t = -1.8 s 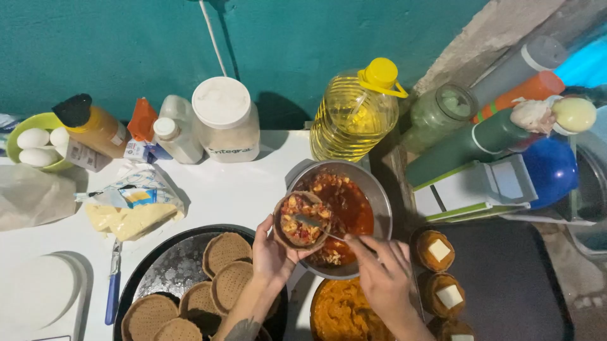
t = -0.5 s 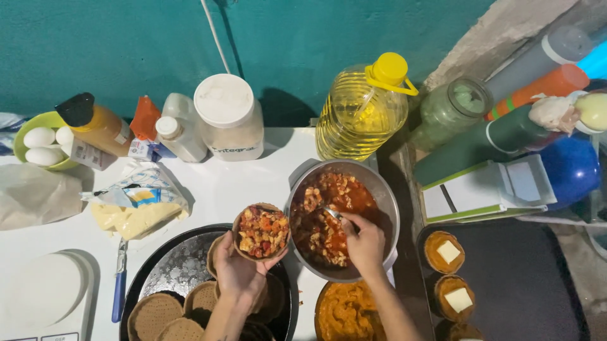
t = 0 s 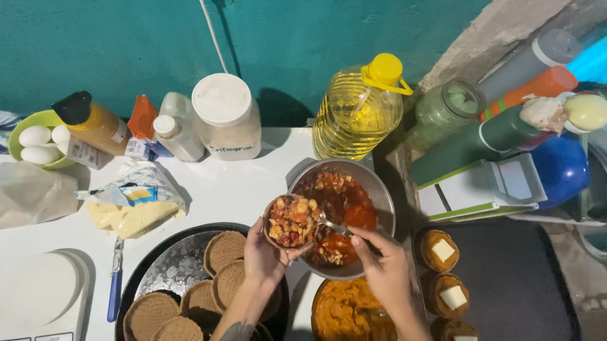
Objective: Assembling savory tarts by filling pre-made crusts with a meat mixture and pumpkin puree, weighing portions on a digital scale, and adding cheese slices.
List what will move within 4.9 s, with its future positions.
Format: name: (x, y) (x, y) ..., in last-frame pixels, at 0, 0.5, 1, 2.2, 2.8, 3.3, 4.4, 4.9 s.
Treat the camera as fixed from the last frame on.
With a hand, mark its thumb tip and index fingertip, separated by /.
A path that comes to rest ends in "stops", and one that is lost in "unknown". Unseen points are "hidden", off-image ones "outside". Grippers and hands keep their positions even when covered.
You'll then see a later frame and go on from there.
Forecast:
filled tart crust: (292, 222) (281, 228) (236, 259) (291, 243) (256, 255) (132, 306) (47, 269) (20, 269)
metal spoon for meat filling: (334, 225) (351, 219) (342, 228) (338, 240) (341, 218) (362, 199) (144, 239) (93, 260)
left hand: (262, 218)/(288, 208) (250, 224)/(273, 211) (204, 255)/(234, 233) (260, 234)/(290, 218) (227, 250)/(254, 229) (118, 302)/(149, 272) (46, 254)/(81, 244) (4, 263)/(44, 245)
right hand: (354, 239)/(354, 228) (367, 236)/(366, 224) (359, 245)/(359, 235) (359, 255)/(363, 243) (357, 237)/(355, 225) (371, 223)/(368, 215) (152, 277)/(147, 265) (103, 298)/(107, 288)

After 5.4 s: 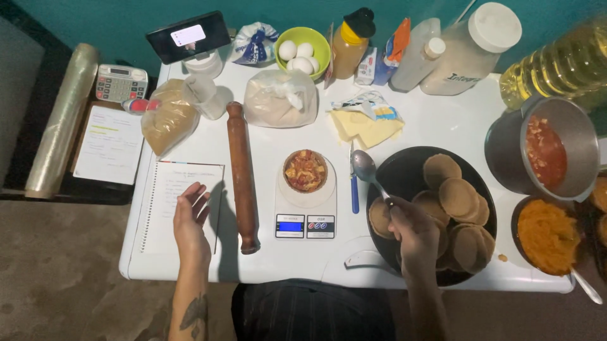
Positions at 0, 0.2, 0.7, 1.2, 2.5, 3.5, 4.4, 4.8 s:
metal spoon for meat filling: (375, 182) (363, 184) (322, 170) (330, 181) (327, 190) (332, 176) (342, 178) (417, 204)
left hand: (178, 196)/(199, 185) (192, 192)/(201, 183) (314, 200)/(282, 151) (316, 204)/(282, 161) (317, 205)/(279, 162) (313, 203)/(277, 161) (251, 197)/(249, 184) (217, 197)/(217, 186)
right hand: (397, 210)/(391, 200) (382, 208)/(381, 198) (342, 179)/(335, 172) (352, 194)/(345, 184) (352, 196)/(347, 189) (351, 185)/(348, 178) (368, 194)/(365, 185) (429, 231)/(423, 221)

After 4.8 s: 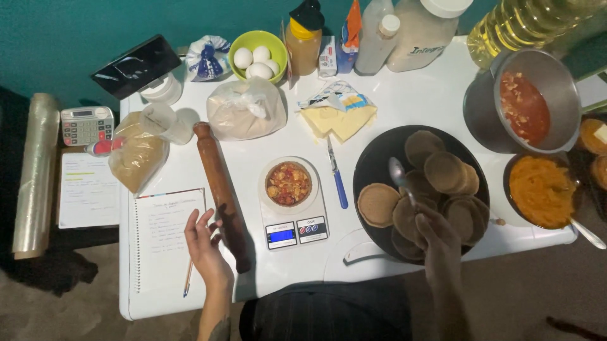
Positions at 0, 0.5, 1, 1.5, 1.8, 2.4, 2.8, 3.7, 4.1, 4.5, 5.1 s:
filled tart crust: (288, 184) (288, 184) (288, 184) (288, 184) (288, 184) (288, 184) (288, 182) (499, 248) (490, 244) (485, 241) (358, 220)
metal spoon for meat filling: (406, 188) (546, 191) (528, 152) (549, 144) (550, 150) stops
metal spoon for pumpkin puree: (577, 225) (577, 225) (577, 225) (577, 225) (577, 225) (577, 225) (577, 225) (577, 225) (577, 225) (557, 206) (575, 207)
left hand: (199, 223)/(198, 211) (199, 224)/(201, 211) (245, 243)/(238, 231) (265, 283)/(255, 271) (259, 270)/(245, 262) (296, 210)/(258, 174) (298, 203)/(261, 161) (454, 226)/(450, 220) (460, 232)/(471, 226) (455, 231)/(464, 221) (329, 235)/(339, 214)
right hand: (421, 215)/(413, 206) (548, 222)/(550, 212) (555, 152)/(557, 154) (574, 128)/(589, 127) (602, 141)/(604, 134) (560, 238)/(570, 234) (531, 272)/(536, 266) (534, 238)/(505, 239) (586, 237)/(580, 228) (572, 219)/(568, 220) (565, 195)/(587, 178)

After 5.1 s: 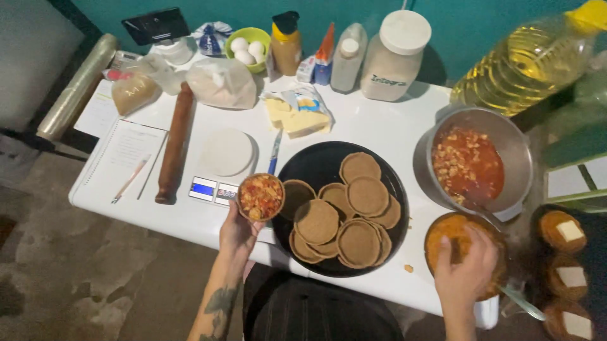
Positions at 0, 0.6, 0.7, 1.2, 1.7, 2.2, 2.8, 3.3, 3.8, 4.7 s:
filled tart crust: (261, 197) (228, 151) (225, 150) (225, 150) (225, 150) (226, 159) (263, 205) (330, 256) (341, 261) (417, 258)
metal spoon for pumpkin puree: (507, 292) (507, 292) (507, 292) (507, 292) (507, 292) (507, 292) (507, 292) (467, 268) (464, 264) (459, 290)
left hand: (232, 199)/(253, 189) (199, 142)/(212, 147) (184, 139)/(206, 145) (137, 136)/(162, 138) (123, 127)/(151, 127) (199, 144)/(210, 152) (242, 187)/(265, 186) (307, 234)/(327, 237) (317, 240)/(338, 242) (391, 231)/(419, 239)
right hand: (446, 239)/(470, 228) (240, 205)/(252, 193) (234, 197)/(249, 184) (235, 195)/(256, 180) (237, 190)/(264, 179) (238, 161)/(250, 157) (296, 217)/(297, 204) (471, 274)/(474, 288) (458, 265)/(459, 273) (485, 326)/(486, 319)

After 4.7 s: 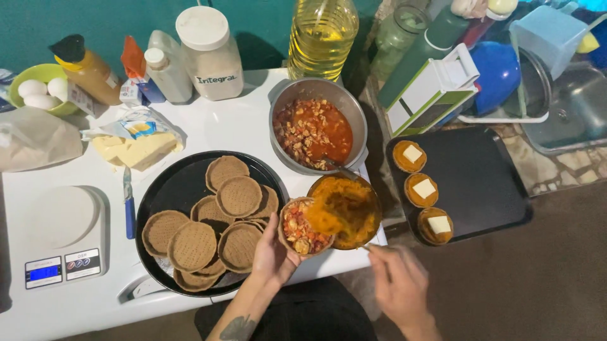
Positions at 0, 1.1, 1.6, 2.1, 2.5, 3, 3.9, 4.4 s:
filled tart crust: (306, 226) (299, 231) (274, 232) (275, 227) (298, 233) (303, 237) (129, 243) (96, 210)
metal spoon for pumpkin puree: (345, 237) (377, 210) (360, 210) (375, 218) (333, 231) (374, 227) (362, 213) (224, 195)
left hand: (273, 213)/(303, 208) (264, 221)/(292, 215) (237, 227)/(265, 216) (240, 223)/(266, 213) (262, 225)/(288, 218) (270, 227)/(294, 222) (100, 258)/(122, 236) (75, 215)/(99, 204)
right hand: (373, 257)/(373, 251) (397, 232)/(395, 238) (365, 218)/(368, 218) (390, 226)/(386, 228) (366, 250)/(367, 242) (392, 236)/(384, 239) (369, 226)/(367, 233) (247, 224)/(236, 225)

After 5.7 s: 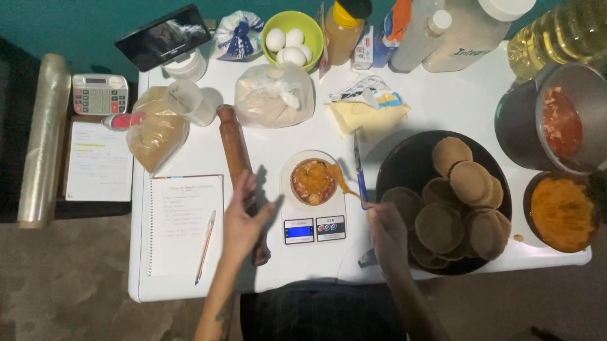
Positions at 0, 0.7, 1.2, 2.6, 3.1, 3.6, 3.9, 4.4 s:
metal spoon for pumpkin puree: (349, 190) (338, 189) (347, 183) outside (587, 230) (576, 232) (569, 236) (342, 190)
left hand: (275, 205)/(246, 172) (328, 205)/(286, 161) (329, 207)/(286, 162) (227, 197)/(203, 183) unknown
right hand: (375, 212)/(372, 212) (357, 194)/(359, 195) (362, 195)/(360, 192) outside (585, 247)/(582, 249) (574, 259)/(571, 256) (569, 245)/(565, 243) (358, 211)/(360, 210)

